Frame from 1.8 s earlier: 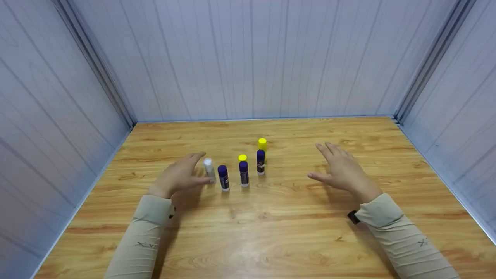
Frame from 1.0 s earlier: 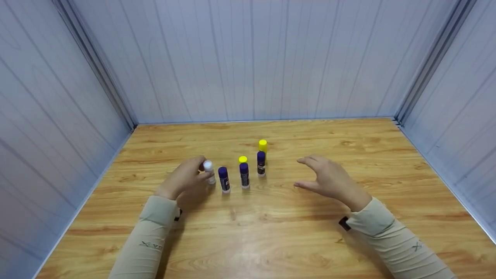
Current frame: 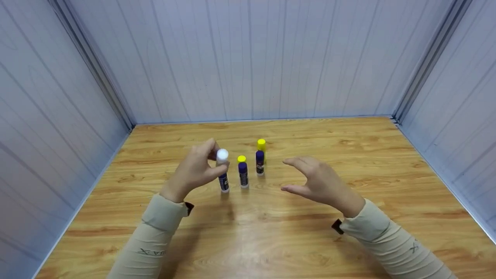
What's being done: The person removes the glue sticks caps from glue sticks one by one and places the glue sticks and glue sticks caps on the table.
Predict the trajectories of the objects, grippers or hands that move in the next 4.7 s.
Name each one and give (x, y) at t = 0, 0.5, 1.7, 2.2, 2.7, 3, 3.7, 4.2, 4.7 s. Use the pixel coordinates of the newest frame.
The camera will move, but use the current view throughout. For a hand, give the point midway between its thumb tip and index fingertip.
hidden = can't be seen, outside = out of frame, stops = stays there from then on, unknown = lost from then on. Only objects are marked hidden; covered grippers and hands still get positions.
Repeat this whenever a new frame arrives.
white glue stick: (222, 162) (244, 169) (263, 184) (266, 181) (268, 180) (268, 180) (262, 174) (258, 171) (256, 172)
translucent glue stick cap: (222, 154) (251, 163) (273, 181) (278, 177) (281, 174) (283, 174) (293, 165) (285, 184) (283, 215)
left hand: (222, 161) (245, 172) (267, 186) (267, 184) (271, 182) (272, 182) (263, 177) stops
right hand: (279, 174) (275, 175) (271, 181) (275, 177) (276, 174) (276, 175) (287, 166) (280, 184) (280, 218)

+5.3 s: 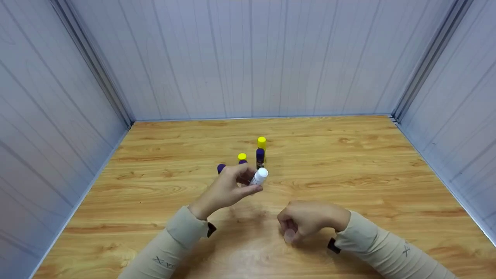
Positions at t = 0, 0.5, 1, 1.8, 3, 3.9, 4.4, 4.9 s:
white glue stick: (258, 179) (256, 189) (258, 197) (259, 214) (260, 230) stops
left hand: (260, 183) (258, 193) (258, 201) (259, 217) (259, 232) (257, 230) (248, 212) (232, 193)
right hand: (288, 233) (288, 237) (289, 235) (289, 238) (287, 236) (284, 233) (284, 222) (282, 208)

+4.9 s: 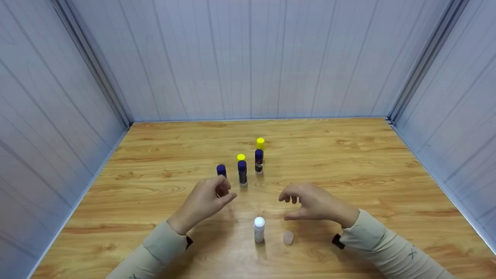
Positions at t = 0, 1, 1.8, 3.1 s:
dark blue glue stick: (222, 175) (222, 175) (223, 178) (219, 161)
dark blue glue stick cap: (221, 168) (221, 168) (221, 168) (222, 154)
left hand: (231, 193) (217, 177) (223, 179) (219, 164)
right hand: (280, 208) (284, 193) (286, 188) (290, 167)

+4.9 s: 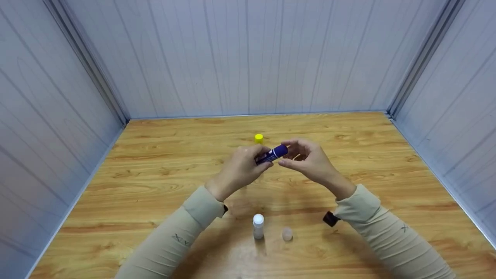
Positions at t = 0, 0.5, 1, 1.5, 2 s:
dark blue glue stick: (268, 157) (271, 156) (272, 156) (271, 158) (257, 154)
dark blue glue stick cap: (281, 150) (285, 151) (286, 151) (288, 150) (306, 139)
left hand: (269, 157) (274, 157) (274, 158) (271, 160) (258, 156)
right hand: (277, 152) (277, 152) (278, 152) (283, 150) (298, 141)

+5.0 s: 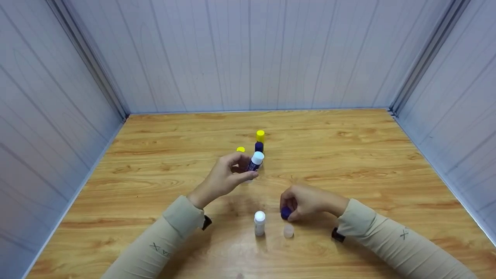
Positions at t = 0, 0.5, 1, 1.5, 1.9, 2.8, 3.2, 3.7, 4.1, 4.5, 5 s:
dark blue glue stick: (254, 164) (255, 173) (255, 184) (255, 198) stops
left hand: (255, 168) (256, 175) (257, 186) (255, 197) (254, 201) (242, 187) (237, 171) stops
right hand: (284, 215) (284, 216) (285, 216) (286, 216) (286, 216) (285, 216) (285, 216) (285, 216) (285, 215) (287, 210) (291, 193)

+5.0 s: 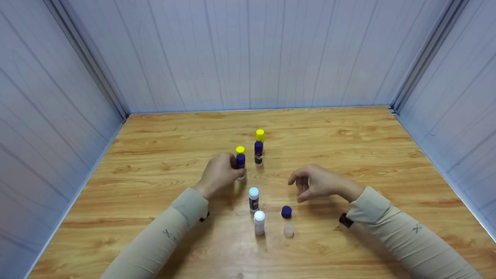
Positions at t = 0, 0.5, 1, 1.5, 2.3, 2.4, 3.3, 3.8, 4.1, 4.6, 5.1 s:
dark blue glue stick: (240, 169) (229, 156) (228, 139) (246, 144) (268, 154) (270, 154) (272, 155) (259, 150) (254, 148) (248, 146) (246, 145)
dark blue glue stick cap: (240, 158) (232, 147) (232, 129) (254, 134) (282, 148) (284, 148) (287, 152) (296, 147) (294, 151) (288, 167) (284, 185)
left hand: (239, 168) (230, 158) (230, 141) (248, 142) (273, 155) (274, 155) (272, 157) (259, 153) (257, 151) (252, 148) (250, 147)
right hand: (291, 192) (296, 172) (297, 152) (287, 151) (279, 150) (279, 150) (284, 152) (292, 149) (290, 153) (285, 168) (282, 186)

